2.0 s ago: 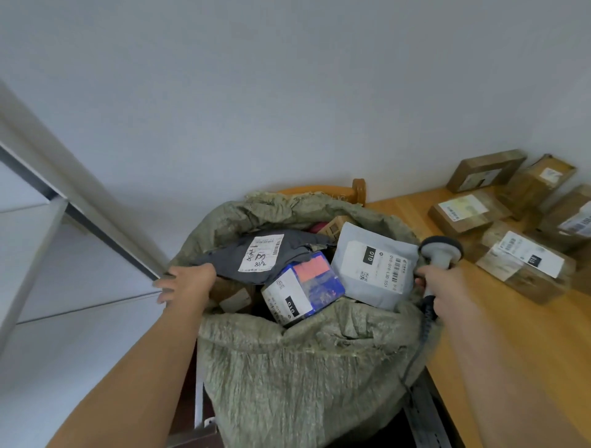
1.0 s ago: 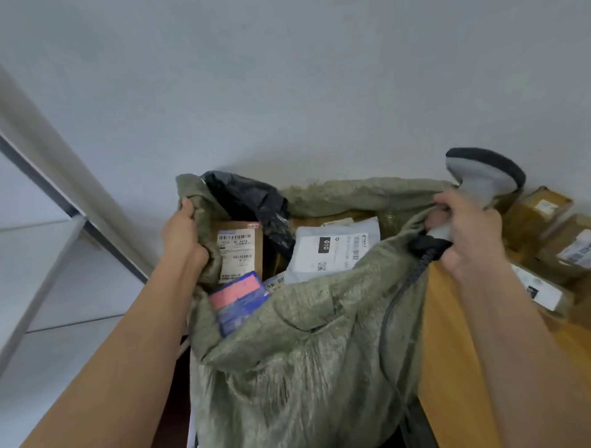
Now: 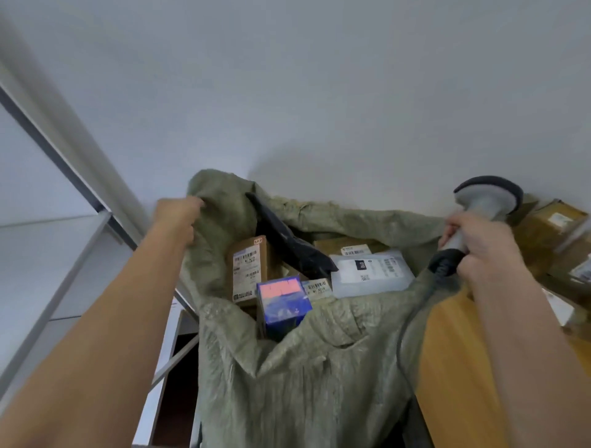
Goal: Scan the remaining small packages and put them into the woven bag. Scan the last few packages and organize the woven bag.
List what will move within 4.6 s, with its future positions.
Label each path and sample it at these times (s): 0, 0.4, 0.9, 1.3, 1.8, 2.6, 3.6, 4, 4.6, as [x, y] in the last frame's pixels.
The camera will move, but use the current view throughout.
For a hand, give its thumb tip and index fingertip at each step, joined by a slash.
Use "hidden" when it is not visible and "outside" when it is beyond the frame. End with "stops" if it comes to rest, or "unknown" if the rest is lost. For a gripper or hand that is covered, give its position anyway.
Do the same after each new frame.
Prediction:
green woven bag: [314, 328] [310, 327] [312, 342] [308, 341] [310, 342] [290, 291] stops
gray corded barcode scanner: [480, 211] [486, 186] [436, 233] [419, 226] [440, 232] [576, 304] outside outside [551, 352]
worn tape-wrapped box with white 010 label: [561, 309] [561, 309] [561, 309] [561, 309] [561, 309] [561, 309] [561, 309] [537, 310] [504, 314]
left hand: [203, 209]/[198, 208] [168, 209]/[168, 203] [247, 292]/[224, 305] [198, 274]/[194, 271] [204, 285]/[184, 279] [391, 260]/[389, 228] [528, 338]/[550, 312] [504, 337]/[519, 324] [502, 333]/[488, 334]
right hand: [444, 224]/[454, 223] [446, 202]/[462, 198] [409, 253]/[420, 247] [396, 242]/[401, 236] [413, 242]/[421, 240] [544, 294]/[554, 300] outside [587, 329]/outside [522, 342]/[537, 353]

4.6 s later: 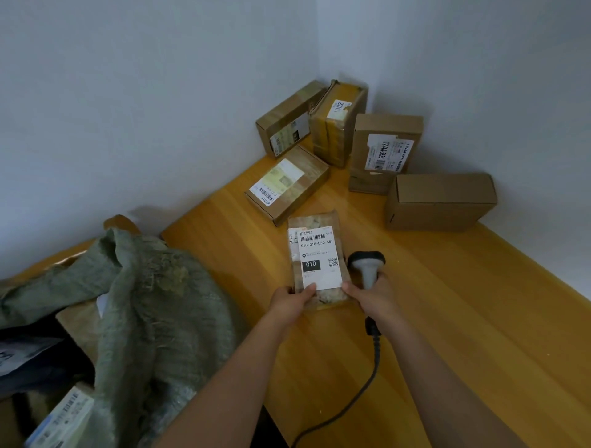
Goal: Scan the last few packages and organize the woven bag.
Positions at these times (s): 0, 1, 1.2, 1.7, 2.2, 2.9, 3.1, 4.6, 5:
green woven bag: [125, 342] [125, 342] [125, 342] [125, 342] [125, 342] [125, 342] [166, 369] [136, 332] [136, 332]
gray corded barcode scanner: [368, 274] [384, 223] [390, 228] [398, 280] [444, 367] [20, 346] outside [368, 243] [404, 220]
worn tape-wrapped box with white 010 label: [317, 259] [310, 234] [304, 233] [293, 232] [287, 230] [40, 232] [1, 303] hidden hidden
left hand: [317, 286]/[311, 287] [316, 277]/[288, 271] [306, 281]/[278, 272] [287, 299]/[259, 286] [275, 303]/[251, 289] outside outside [241, 285]/[242, 263] [288, 239]/[276, 206]
right hand: [338, 282]/[361, 277] [389, 200]/[375, 209] [399, 194]/[375, 211] [413, 238]/[374, 256] unknown

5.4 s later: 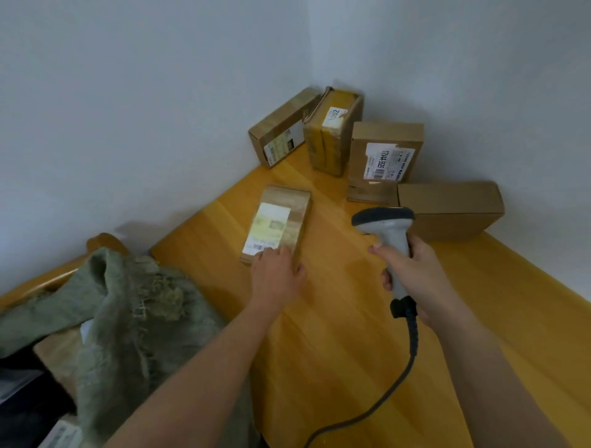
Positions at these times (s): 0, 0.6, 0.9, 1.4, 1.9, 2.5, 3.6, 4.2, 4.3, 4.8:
green woven bag: [120, 351] [120, 351] [120, 351] [120, 351] [120, 351] [120, 351] [120, 351] [120, 351] [170, 386] outside
gray corded barcode scanner: [392, 240] [394, 246] [429, 252] [398, 352] [425, 441] hidden outside outside outside outside
flat box with yellow-green label: [276, 226] [287, 238] [308, 248] [284, 330] [298, 312] [282, 290] [257, 288] [5, 327] outside outside
left hand: [306, 261]/[290, 254] [269, 241]/[298, 254] [280, 326]/[271, 243] [196, 358]/[222, 293] outside/[284, 409] [291, 431]/[261, 383] outside outside outside outside
right hand: [373, 242]/[376, 238] [372, 240]/[377, 239] [413, 230]/[416, 236] [352, 353]/[374, 331] [387, 424]/[402, 393] unknown

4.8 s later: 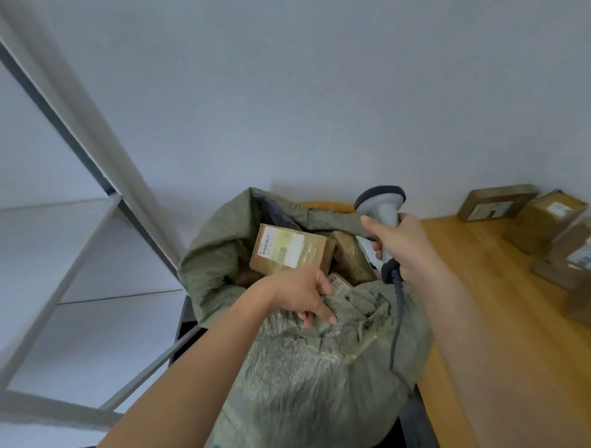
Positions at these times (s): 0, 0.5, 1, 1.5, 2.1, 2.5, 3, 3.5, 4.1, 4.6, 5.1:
green woven bag: [309, 328] [273, 273] stops
gray corded barcode scanner: [384, 217] [544, 234] outside outside outside outside outside outside outside outside outside
brown box with 060 label and red sticker: [580, 305] [580, 305] [580, 305] [580, 305] outside [557, 337] [563, 388] [554, 388] [499, 281] [509, 281] [528, 291]
left hand: [336, 321]/[331, 315] [435, 257]/[429, 259] [570, 279]/[564, 274] [584, 319]/outside [549, 324]/[531, 321] [551, 327]/[524, 308] [571, 327]/[554, 310] [562, 353]/[539, 352] [515, 288]/[492, 288] [518, 301]/[487, 294] [553, 321]/[524, 314]
right hand: [363, 214]/[373, 217] [516, 226]/[526, 231] outside outside outside outside outside outside outside outside outside

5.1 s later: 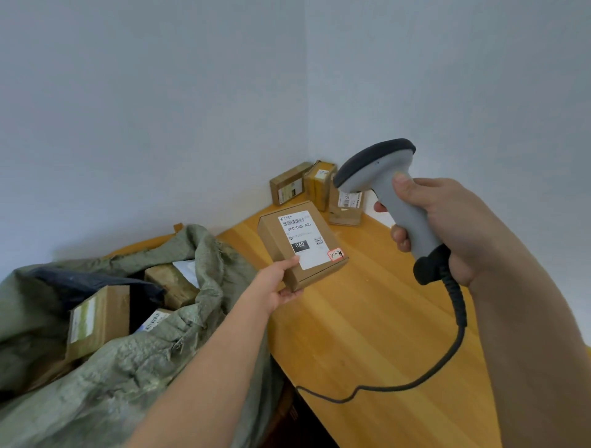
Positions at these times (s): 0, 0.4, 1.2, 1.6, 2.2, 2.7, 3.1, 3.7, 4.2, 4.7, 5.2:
green woven bag: [139, 346] [139, 346] [141, 406] [97, 421] [155, 325] stops
gray corded barcode scanner: [392, 189] [395, 211] [220, 219] [142, 259] [232, 230] [355, 210] [380, 183] [391, 195] [383, 196] [364, 217] [369, 209]
brown box with 060 label and red sticker: [303, 244] [307, 227] [166, 244] [115, 320] stops
brown box with two white labels and red sticker: [346, 204] [346, 204] [346, 204] [346, 204] [346, 204] [346, 204] [346, 204] [353, 202] [343, 206] [321, 206] [298, 231]
left hand: [302, 261]/[293, 265] [307, 246]/[306, 253] [138, 407]/[107, 412] [122, 402]/[96, 418] [152, 295]/[153, 282] [278, 245]/[277, 238] [326, 202]/[326, 190] [341, 199]/[340, 186] [325, 218]/[330, 192] [291, 242]/[283, 201] [298, 256]/[285, 252]
right hand: [390, 170]/[377, 192] [368, 201]/[377, 213] [188, 221]/[210, 219] [104, 267]/[138, 264] [214, 236]/[229, 233] [339, 213]/[348, 214] [368, 182]/[374, 186] [382, 195]/[385, 197] [374, 182]/[376, 196] [335, 216]/[354, 219] [364, 195]/[362, 212]

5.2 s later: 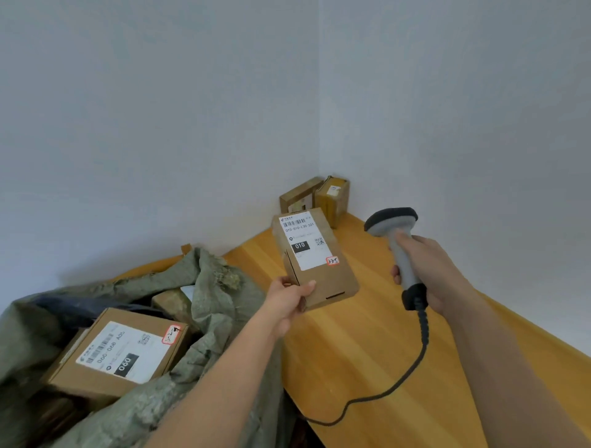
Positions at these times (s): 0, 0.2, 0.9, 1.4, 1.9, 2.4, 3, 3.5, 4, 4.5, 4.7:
green woven bag: [152, 360] [152, 360] [152, 360] [152, 360] [208, 394] [209, 385] [165, 328] stops
gray corded barcode scanner: [397, 240] [402, 220] [404, 219] [283, 234] [122, 295] [40, 356] [154, 277] [335, 199] [364, 200] [384, 212] [382, 210]
brown box with two white labels and red sticker: [314, 257] [325, 263] [326, 244] [209, 250] [30, 383] outside hidden hidden hidden hidden hidden
yellow-taped box with small white label: [332, 200] [332, 200] [332, 200] [332, 200] [332, 200] [332, 200] [332, 200] [332, 200] [332, 200] [332, 215] [340, 222]
left hand: [316, 287]/[301, 281] [327, 290]/[307, 284] [330, 275]/[321, 273] [131, 308]/[134, 309] outside outside [15, 368]/[6, 356] [263, 226]/[260, 221] [337, 200]/[316, 181] [339, 223]/[311, 202] [337, 234]/[323, 204]
right hand: [393, 226]/[388, 242] [400, 205]/[388, 225] [379, 214]/[388, 224] [254, 240]/[269, 239] [78, 316]/[118, 297] [9, 373]/[33, 371] [137, 294]/[150, 284] [322, 203]/[329, 199] [355, 204]/[358, 204] [374, 214]/[378, 214] [372, 202]/[376, 211]

